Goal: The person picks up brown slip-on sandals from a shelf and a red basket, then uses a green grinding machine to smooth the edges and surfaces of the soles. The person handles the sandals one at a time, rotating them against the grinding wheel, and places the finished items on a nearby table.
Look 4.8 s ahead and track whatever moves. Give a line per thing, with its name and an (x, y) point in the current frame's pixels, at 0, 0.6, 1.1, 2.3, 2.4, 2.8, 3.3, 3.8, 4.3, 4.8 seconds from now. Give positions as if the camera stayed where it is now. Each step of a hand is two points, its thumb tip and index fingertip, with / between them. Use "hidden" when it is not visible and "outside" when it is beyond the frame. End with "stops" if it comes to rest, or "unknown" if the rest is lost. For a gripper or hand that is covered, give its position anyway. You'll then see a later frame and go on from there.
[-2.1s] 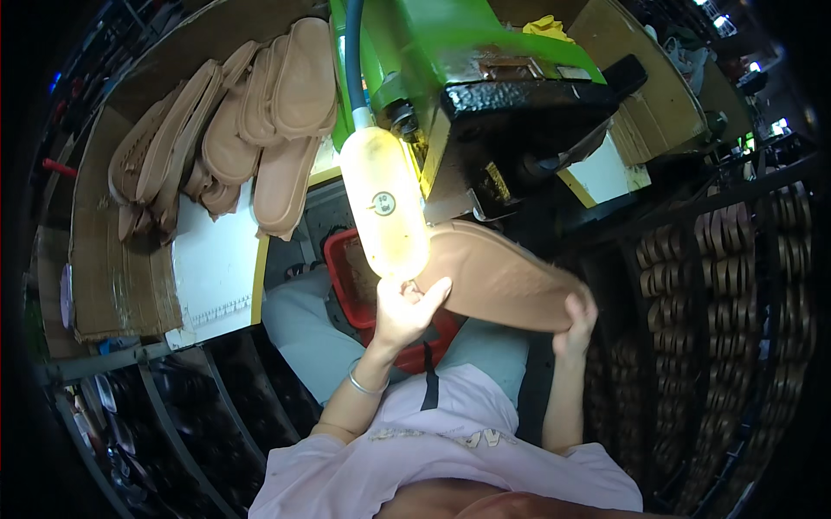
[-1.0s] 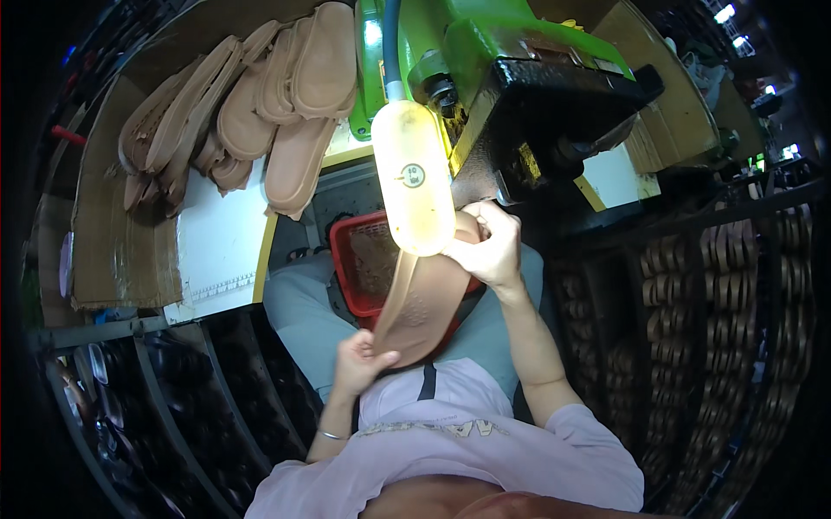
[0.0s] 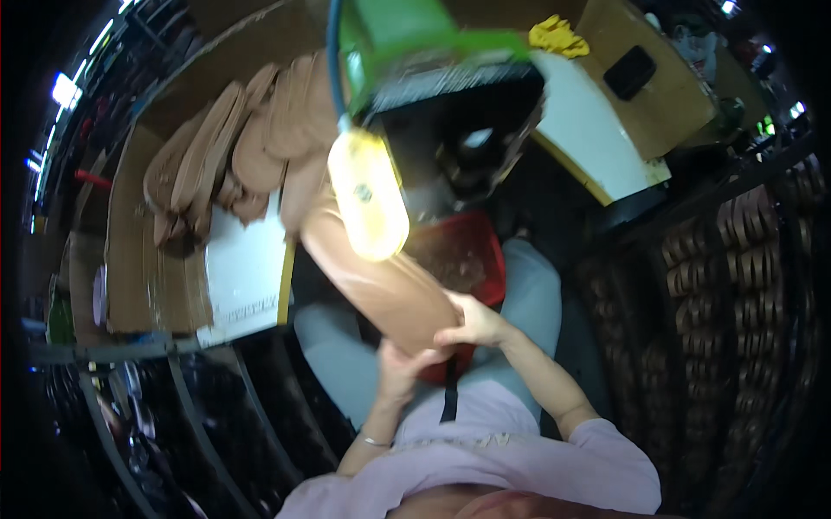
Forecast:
brown sandal sole: (383, 283) (476, 288) (493, 279) (473, 256) (450, 266) (409, 292) (462, 295) (521, 255) (394, 280) (425, 302)
left hand: (429, 349)/(411, 316) (477, 242)/(469, 245) (459, 264)/(452, 243) (404, 272)/(393, 247) (378, 282)/(369, 259) (371, 345)/(367, 327) (440, 269)/(432, 254) (451, 263)/(442, 237) (324, 295)/(318, 280) (421, 364)/(412, 354)
right hand: (441, 326)/(433, 290) (462, 365)/(459, 336) (543, 331)/(546, 312) (569, 223)/(576, 208) (550, 225)/(559, 209) (466, 246)/(476, 216) (470, 347)/(477, 321) (603, 234)/(605, 221) (497, 228)/(497, 206) (432, 255)/(469, 219)

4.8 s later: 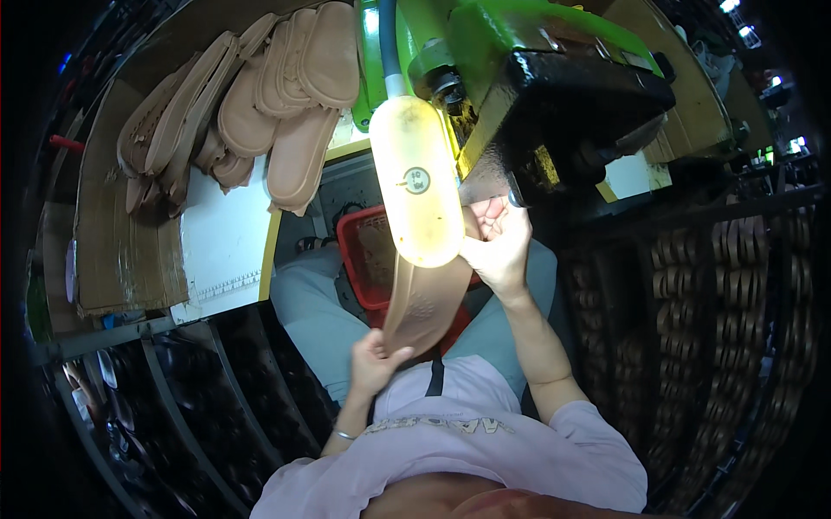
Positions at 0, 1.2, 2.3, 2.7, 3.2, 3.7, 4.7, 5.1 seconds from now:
brown sandal sole: (427, 292) (440, 286) (502, 68) hidden hidden hidden hidden hidden
brown sandal sole: (300, 157) (300, 157) (300, 163) (300, 165) (397, 301) (475, 287) (483, 273) (516, 264)
left hand: (409, 349)/(399, 338) (427, 307)/(407, 279) (309, 248)/(319, 242) (290, 207)/(294, 202) (368, 293)/(353, 273) (483, 245)/(476, 219) (472, 244)/(466, 221) (456, 254)/(448, 225)
right hand: (439, 242)/(480, 205) (453, 293)/(483, 242) (517, 76)/(527, 88) (525, 119)/(525, 126) (470, 317)/(463, 277) (456, 367)/(454, 330) (510, 335)/(521, 317) (588, 294)/(600, 277)

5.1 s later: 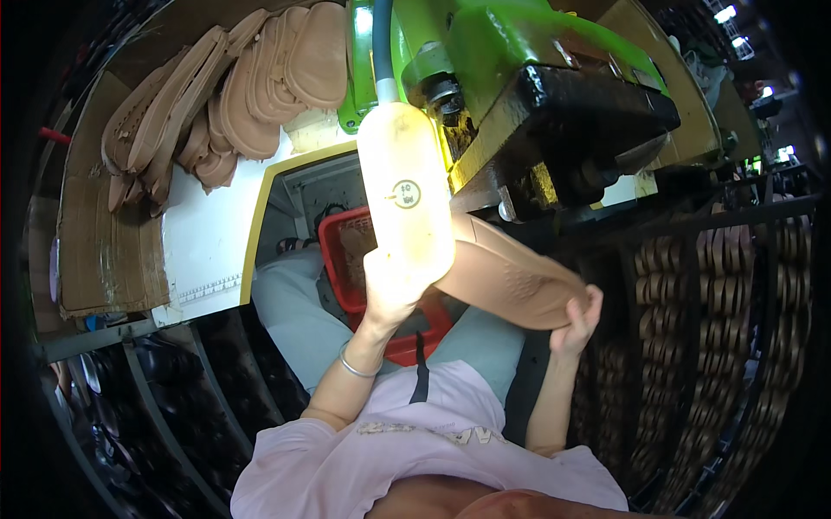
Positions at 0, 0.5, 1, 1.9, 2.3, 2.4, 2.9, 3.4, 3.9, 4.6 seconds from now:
brown sandal sole: (500, 272) (484, 251) (387, 276) (414, 272) (385, 291) (395, 294) (464, 296) (485, 260) (379, 285) (449, 269)
left hand: (439, 261)/(432, 232) (414, 269)/(399, 228) (313, 305)/(296, 280) (328, 271)/(324, 237) (315, 326)/(307, 298) (350, 332)/(343, 301) (446, 252)/(441, 239) (404, 265)/(392, 239) (295, 309)/(287, 292) (420, 247)/(403, 226)
right hand: (572, 302)/(584, 285) (583, 190)/(584, 174) (499, 219)/(514, 193) (530, 204)/(537, 190) (449, 233)/(462, 208) (434, 236)/(450, 211) (456, 357)/(457, 325) (576, 247)/(578, 229) (464, 246)/(473, 211) (533, 215)/(535, 210)

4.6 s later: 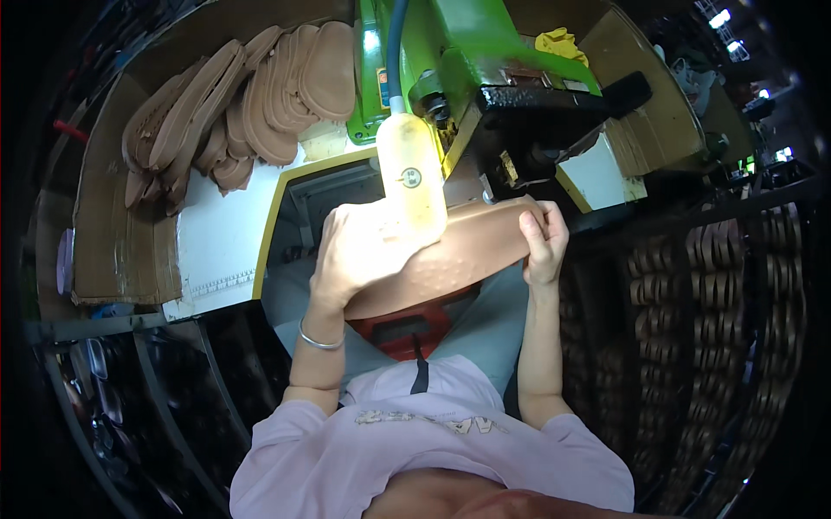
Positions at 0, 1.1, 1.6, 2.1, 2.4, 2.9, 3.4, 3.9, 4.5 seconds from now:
brown sandal sole: (448, 257) (456, 283) (446, 280) (457, 280) (423, 281) (409, 284) (464, 259) (442, 256) (420, 258)
left hand: (423, 239)/(409, 222) (455, 246)/(448, 226) (420, 260)/(406, 235) (398, 286)/(409, 257) (363, 294)/(376, 264) (393, 282)/(386, 265) (417, 278)/(409, 258) (406, 237)/(395, 229) (427, 275)/(417, 238)
right hand: (524, 215)/(525, 211) (447, 340)/(451, 319) (490, 323)/(491, 315) (536, 298)/(547, 287) (508, 284)/(521, 269) (476, 304)/(486, 268) (517, 249)/(527, 227) (510, 225)/(518, 209) (478, 258)/(492, 236)

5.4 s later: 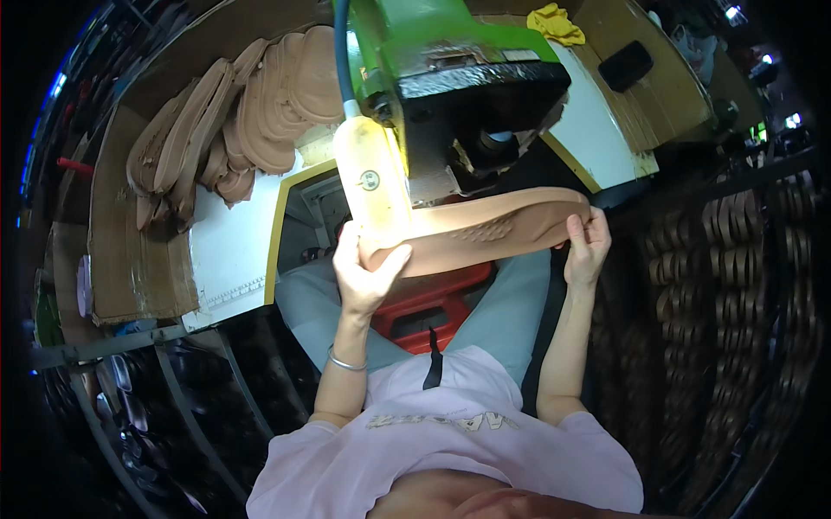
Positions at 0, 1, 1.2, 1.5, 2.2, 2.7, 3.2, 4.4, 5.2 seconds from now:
brown sandal sole: (474, 232) (374, 266) (395, 258) (418, 249) (363, 284) (414, 257) (363, 285) (437, 254) (553, 100)
left hand: (406, 249)/(384, 226) (315, 300)/(298, 294) (328, 291)/(315, 284) (349, 274)/(326, 251) (309, 328)/(281, 317) (341, 286)/(319, 266) (286, 306)/(275, 286) (377, 271)/(364, 244) (427, 194)/(432, 191)
right hand: (575, 216)/(574, 210) (469, 227)/(470, 211) (491, 222)/(493, 205) (520, 203)/(518, 195) (443, 243)/(443, 229) (514, 207)/(514, 198) (447, 231)/(448, 222) (524, 236)/(530, 224) (558, 122)/(565, 115)

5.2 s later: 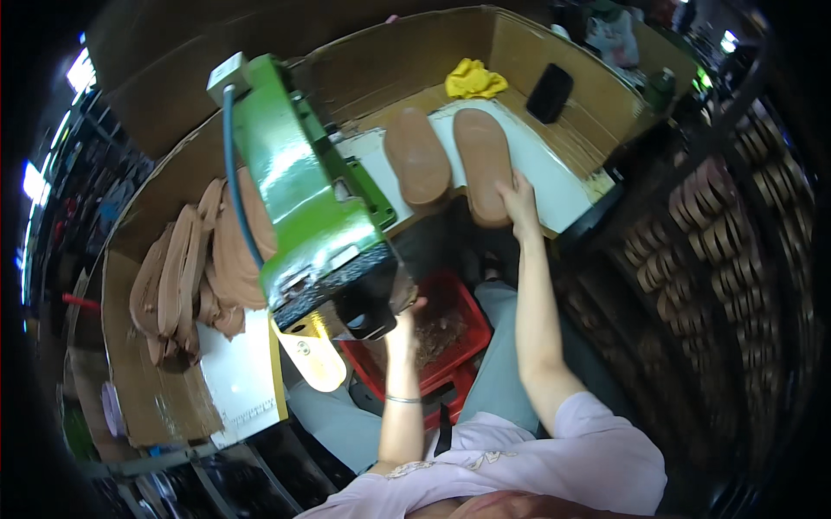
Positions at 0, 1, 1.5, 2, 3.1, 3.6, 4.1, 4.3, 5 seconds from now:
brown sandal sole: (256, 211) (376, 397) (428, 371) (433, 372) (422, 359) (428, 373) (436, 363) (416, 347) (371, 384)
left hand: (393, 295)/(398, 290) (389, 408)/(377, 382) (422, 335)/(409, 332) (411, 351)/(401, 343) (408, 355)/(389, 333) (422, 335)/(411, 321) (412, 349)/(398, 332) (409, 352)/(393, 331) (317, 420)/(306, 400)
right hand: (494, 185)/(500, 174) (437, 403)/(429, 387) (449, 425)/(439, 408) (487, 415)/(482, 398) (534, 337)/(538, 322) (506, 404)/(511, 385) (569, 332)/(574, 317) (558, 259)/(560, 242) (430, 318)/(430, 287)

